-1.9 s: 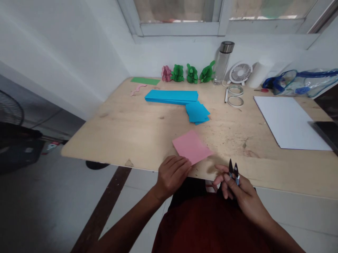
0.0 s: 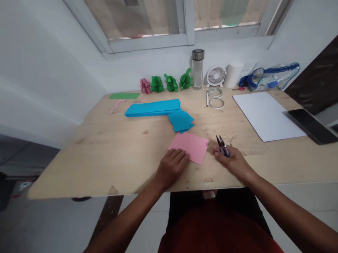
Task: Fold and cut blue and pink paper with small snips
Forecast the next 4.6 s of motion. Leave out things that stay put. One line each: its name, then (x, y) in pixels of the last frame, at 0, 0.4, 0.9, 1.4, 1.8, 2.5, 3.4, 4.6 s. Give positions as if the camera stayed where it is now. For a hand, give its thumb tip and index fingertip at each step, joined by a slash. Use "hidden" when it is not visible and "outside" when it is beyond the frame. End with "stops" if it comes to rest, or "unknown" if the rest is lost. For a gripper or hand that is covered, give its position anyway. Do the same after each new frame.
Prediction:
pink paper sheet: (189, 148) (188, 147) (186, 147) (186, 148) (185, 158) (185, 157) (183, 158) (184, 161)
small blue-handled snips: (223, 148) (209, 147) (208, 151) (206, 153) (212, 158) (201, 150) (198, 154) (202, 160)
left hand: (186, 160)/(189, 159) (188, 164)/(190, 159) (187, 164)/(189, 157) (188, 167)/(189, 158) (177, 173)/(181, 170) (188, 177)/(188, 160) (185, 178)/(184, 159) (172, 172)/(167, 158)
right hand: (214, 152)/(211, 152) (211, 146)/(201, 144) (210, 146)/(200, 146) (207, 146)/(200, 148) (202, 162)/(199, 163) (193, 152)/(195, 155) (195, 155)/(191, 148) (200, 163)/(203, 168)

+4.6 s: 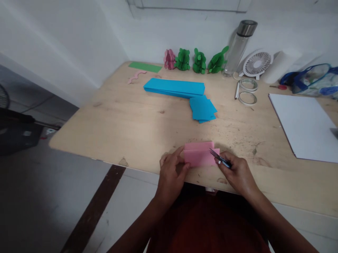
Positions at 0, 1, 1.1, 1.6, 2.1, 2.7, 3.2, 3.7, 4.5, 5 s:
small blue-handled snips: (221, 160) (218, 156) (218, 155) (217, 155) (216, 155) (215, 155) (215, 154) (215, 155) (209, 179) (210, 178)
left hand: (186, 163)/(184, 147) (186, 166)/(184, 154) (186, 166)/(185, 156) (186, 166)/(192, 164) (187, 167)/(191, 165) (187, 170)/(193, 159) (189, 170)/(193, 157) stops
right hand: (218, 162)/(220, 168) (215, 158)/(216, 160) (215, 158)/(216, 159) (214, 156)/(215, 158) (214, 157)/(214, 156) (213, 157)/(214, 155) (214, 156)/(214, 154) (214, 156)/(213, 153) (214, 175)/(204, 165) (214, 175)/(206, 163)

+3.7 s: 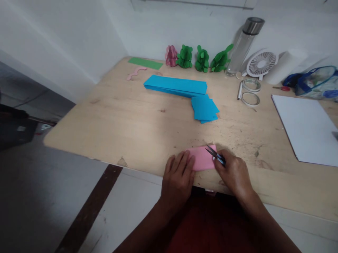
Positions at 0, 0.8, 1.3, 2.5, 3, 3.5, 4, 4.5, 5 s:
small blue-handled snips: (217, 157) (213, 182) (214, 181) (217, 173) (218, 172) (219, 172) (222, 176) (216, 186) (216, 186)
left hand: (191, 171)/(195, 158) (193, 173)/(196, 159) (193, 173)/(196, 158) (198, 168)/(199, 155) (199, 168)/(199, 155) (198, 167)/(199, 153) (201, 171)/(199, 154) stops
right hand: (216, 158)/(215, 155) (216, 178)/(205, 167) (216, 177)/(207, 165) (221, 174)/(211, 159) (222, 173)/(212, 158) (222, 172)/(211, 158) (223, 175)/(213, 160) (219, 179)/(208, 166) (221, 181)/(209, 168)

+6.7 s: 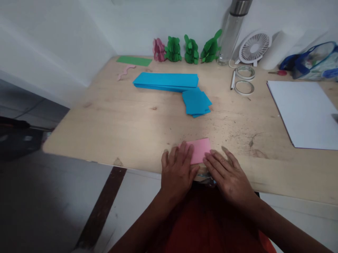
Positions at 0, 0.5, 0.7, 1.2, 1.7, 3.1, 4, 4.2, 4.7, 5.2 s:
pink paper sheet: (196, 152) (196, 152) (196, 152) (195, 152) (195, 153) (196, 153) (198, 155) (200, 158) (205, 158) (204, 157)
small blue-handled snips: (208, 179) (208, 179) (208, 179) (208, 179) (208, 179) (243, 183) (229, 181) (232, 183) (236, 191) (226, 197)
left hand: (196, 165)/(192, 148) (196, 165)/(192, 147) (195, 167)/(196, 150) (194, 174)/(201, 162) (173, 176)/(180, 165) (184, 151)/(183, 145) (195, 160)/(197, 137) (191, 153)/(204, 148) (191, 150)/(200, 148) (191, 150)/(198, 146)
right hand: (214, 175)/(204, 161) (214, 174)/(203, 162) (215, 175)/(202, 162) (215, 174)/(203, 162) (214, 174)/(204, 161) (238, 185)/(230, 165) (216, 182)/(205, 174) (219, 181)/(209, 172) (223, 186)/(213, 189) (215, 195)/(205, 199)

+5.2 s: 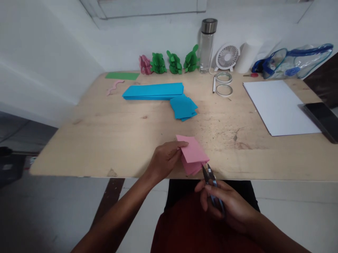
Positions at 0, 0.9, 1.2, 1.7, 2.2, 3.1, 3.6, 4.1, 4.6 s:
pink paper sheet: (193, 154) (193, 155) (193, 154) (192, 153) (189, 158) (188, 160) stops
small blue-handled snips: (212, 184) (214, 182) (214, 181) (214, 181) (212, 185) (208, 184) (207, 183) (206, 179) (208, 180)
left hand: (180, 149)/(187, 145) (185, 170)/(188, 155) (202, 171)/(199, 162) (204, 168)/(208, 152) (200, 176)/(205, 165) (186, 180)/(195, 170) (186, 180)/(195, 172) (187, 181)/(195, 171) (187, 183)/(196, 174)
right hand: (205, 186)/(197, 192) (210, 172)/(201, 180) (210, 171)/(205, 186) (210, 172)/(202, 180) (206, 181)/(198, 189) (203, 187)/(199, 194) (201, 185)/(201, 196) (201, 181)/(201, 193) (202, 181)/(202, 194)

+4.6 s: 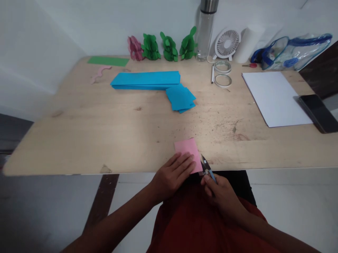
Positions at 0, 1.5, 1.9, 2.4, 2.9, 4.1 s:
pink paper sheet: (189, 155) (191, 156) (192, 157) (195, 162) stops
small blue-handled snips: (208, 171) (205, 168) (205, 167) (208, 171) (207, 168) (207, 162)
left hand: (186, 175)/(195, 167) (192, 158)/(193, 141) (194, 160)/(194, 142) (196, 167)/(196, 148) stops
right hand: (203, 173)/(202, 186) (203, 173)/(202, 186) (203, 173)/(203, 186) (206, 175)/(205, 189) (205, 173)/(205, 187) (206, 166)/(201, 171)

